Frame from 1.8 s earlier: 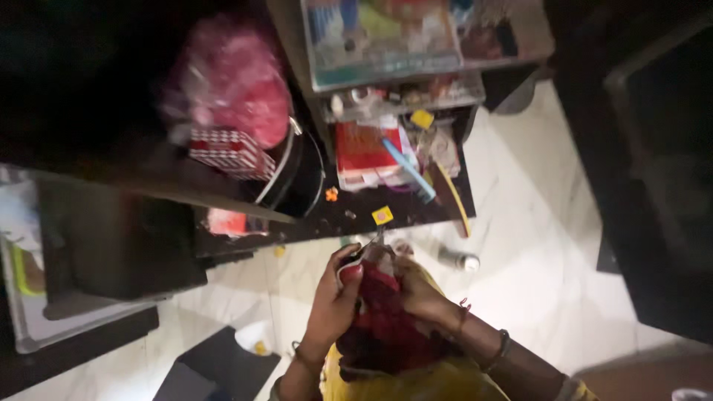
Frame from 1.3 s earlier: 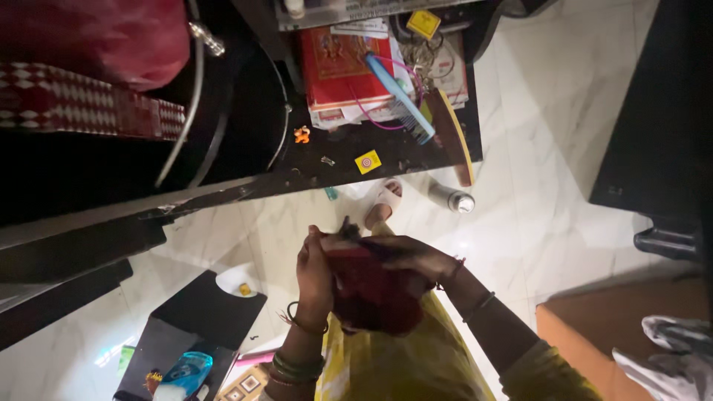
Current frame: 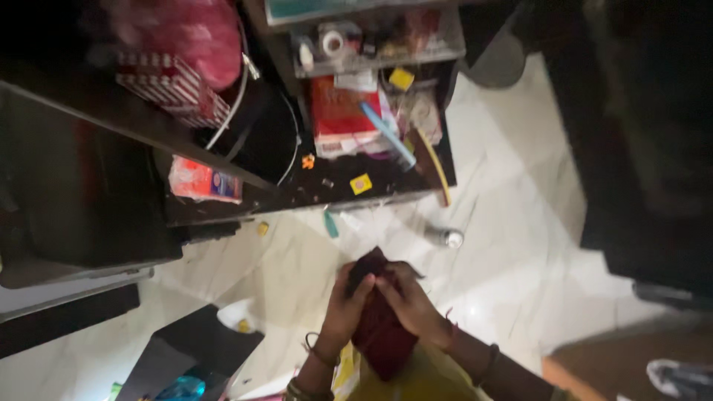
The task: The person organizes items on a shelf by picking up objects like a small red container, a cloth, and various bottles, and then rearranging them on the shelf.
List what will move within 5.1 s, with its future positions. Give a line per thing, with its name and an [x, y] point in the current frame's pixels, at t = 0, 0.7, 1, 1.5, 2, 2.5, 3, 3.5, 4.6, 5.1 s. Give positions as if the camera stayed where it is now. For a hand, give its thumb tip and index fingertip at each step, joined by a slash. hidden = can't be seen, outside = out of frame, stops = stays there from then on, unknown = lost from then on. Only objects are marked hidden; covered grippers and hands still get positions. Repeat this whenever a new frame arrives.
dark red cloth: [382, 317] [375, 300] [378, 286] [380, 276] [382, 286] [361, 274] [367, 280] [382, 288] [207, 300] [161, 289]
dark cabinet door with glass panel: [646, 139] [646, 139] [646, 139] [605, 126] [535, 94] [370, 48] [455, 59] [576, 112] hidden hidden
red and blue Unani Tel tin in plastic wrap: [206, 180] [206, 180] [206, 180] [206, 180] [206, 180] [206, 180] [206, 180] [206, 180] hidden [141, 257]
left hand: [370, 276]/[367, 260] [334, 262]/[340, 254] [337, 247]/[340, 236] [343, 241]/[343, 232] [353, 253]/[348, 243] [328, 246]/[323, 238] [335, 251]/[331, 240] [356, 257]/[351, 251] [167, 294]/[161, 293] [99, 288]/[102, 288]
right hand: [380, 279]/[379, 271] [486, 236]/[491, 231] [665, 245]/[669, 238] [639, 195]/[704, 193] [424, 197]/[482, 162] [286, 112]/[308, 74] [348, 196]/[386, 162] [547, 234]/[634, 222] [144, 225]/[125, 178] [242, 274]/[223, 248]

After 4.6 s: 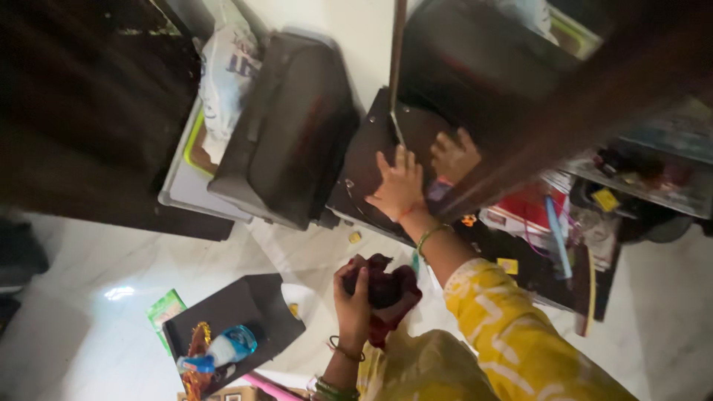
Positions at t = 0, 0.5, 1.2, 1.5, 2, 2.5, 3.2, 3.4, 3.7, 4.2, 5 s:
dark red cloth: [387, 295] [367, 267] [363, 238] [363, 238] hidden hidden hidden hidden hidden hidden hidden
red and blue Unani Tel tin in plastic wrap: hidden [531, 254] outside outside hidden hidden hidden hidden hidden hidden hidden
left hand: [364, 272]/[355, 267] [331, 240]/[328, 240] [486, 301]/[474, 275] [568, 336]/[557, 288] [646, 304]/[621, 240] outside outside outside outside/[695, 75] outside outside
right hand: [370, 199]/[380, 152] [438, 292]/[435, 258] [559, 389]/[543, 361] [612, 395]/[619, 353] [667, 389]/outside outside unknown

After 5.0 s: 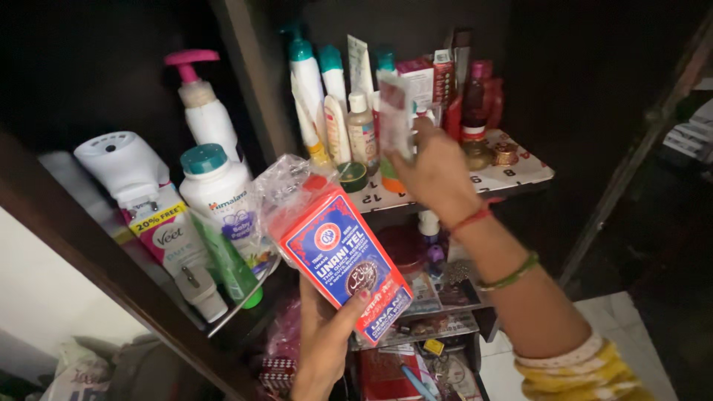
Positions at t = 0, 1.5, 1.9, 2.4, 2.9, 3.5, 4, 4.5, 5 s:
red and blue Unani Tel tin in plastic wrap: [338, 256] [327, 266] [331, 265] [364, 214] outside [509, 45] [509, 62] [512, 75] [522, 46]
clear green tube with orange cap: [396, 131] [364, 149] stops
small slim red container: [452, 117] [464, 106] [398, 164] hidden hidden [377, 185] stops
left hand: [363, 296]/[326, 252] [358, 307]/[317, 260] [359, 307]/[322, 260] [394, 279]/[348, 216] [506, 90]/outside [472, 136]/[466, 104] [509, 177]/[491, 162] [519, 185]/[510, 172] [515, 188]/[503, 177]
right hand: [385, 149]/[405, 130] [460, 121]/[467, 111] [393, 174]/[408, 155] [418, 155]/[419, 90] [494, 33]/outside [482, 75]/outside [491, 75]/outside [492, 78]/outside [501, 53]/outside

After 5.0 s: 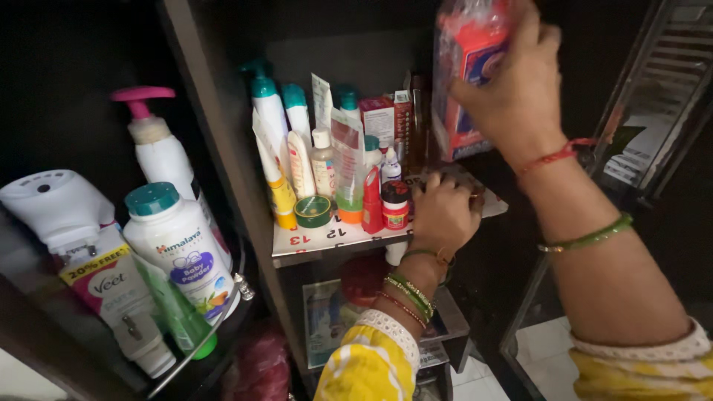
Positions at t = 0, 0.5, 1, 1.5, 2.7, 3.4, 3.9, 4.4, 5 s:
red and blue Unani Tel tin in plastic wrap: [474, 84] [479, 125] [326, 376] [329, 343] [305, 362] [303, 358] [287, 359] [286, 360] [296, 363]
clear bottle with pink cap: [420, 118] [420, 118] [420, 118] [396, 133] [358, 298] [332, 321] stops
dark red bottle: [418, 142] [418, 142] [418, 142] [418, 142] [418, 142] [418, 142] [396, 154] [393, 153] [393, 328]
left hand: [478, 202]/[467, 193] [467, 237]/[434, 189] outside/[349, 345] [358, 363]/[315, 321] [330, 374]/[286, 350] [331, 379]/[282, 350] [317, 385]/[268, 356] [315, 384]/[266, 354] [325, 390]/[277, 361]
right hand: [457, 88]/[516, 5] [473, 131]/[525, 13] outside/[317, 298] [389, 112]/[392, 84] [354, 297]/[354, 282] [416, 181]/[413, 164] [406, 147]/[412, 121] [405, 138]/[402, 123] [397, 330]/[401, 305]

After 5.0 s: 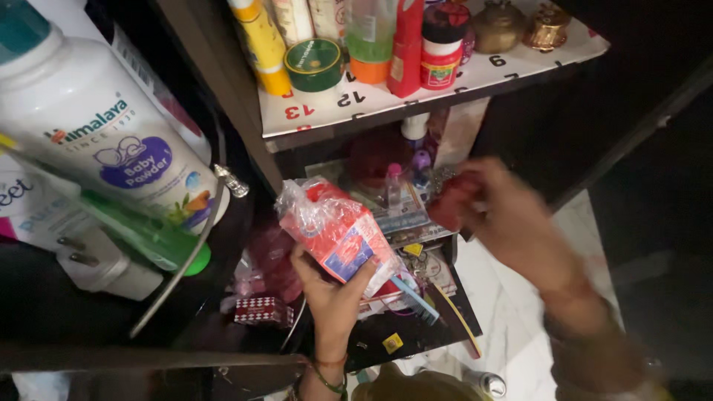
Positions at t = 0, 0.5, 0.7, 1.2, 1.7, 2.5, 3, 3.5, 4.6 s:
red and blue Unani Tel tin in plastic wrap: [338, 237] [335, 251] [329, 256] [334, 255] hidden outside outside outside outside
dark red bottle: [455, 200] [406, 185] [405, 188] [408, 183] hidden hidden hidden hidden hidden
left hand: [371, 263]/[317, 235] [372, 274]/[316, 243] [367, 277]/[311, 244] [375, 277]/[321, 245] [520, 209]/[477, 44] [512, 70]/[521, 7] [509, 65]/[508, 23] [507, 81]/[511, 22] [514, 109]/[515, 35]
right hand: [459, 203]/[466, 174] [401, 179]/[410, 168] [403, 187]/[408, 169] [416, 220]/[435, 189] [528, 216]/[542, 131] outside outside outside outside

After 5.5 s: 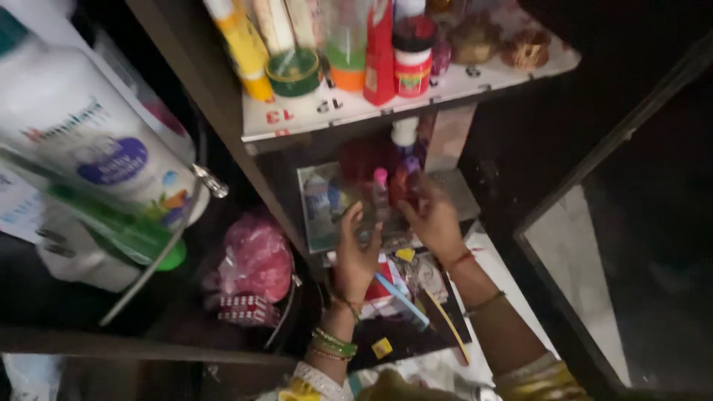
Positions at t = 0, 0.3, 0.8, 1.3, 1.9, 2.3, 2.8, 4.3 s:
clear bottle with pink cap: [380, 193] [371, 220] [373, 223] [384, 214] outside outside [469, 13] [488, 35]
dark red bottle: [401, 187] [395, 218] outside [479, 31] [501, 58] stops
left hand: [379, 227]/[359, 203] [378, 229]/[355, 199] [378, 223]/[366, 209] [401, 219]/[381, 187] [419, 28]/outside [425, 27]/outside [459, 25]/outside [409, 135]/[341, 82]
right hand: [403, 203]/[415, 179] [389, 217]/[392, 203] outside outside [469, 10]/outside [470, 18]/outside outside [510, 31]/outside

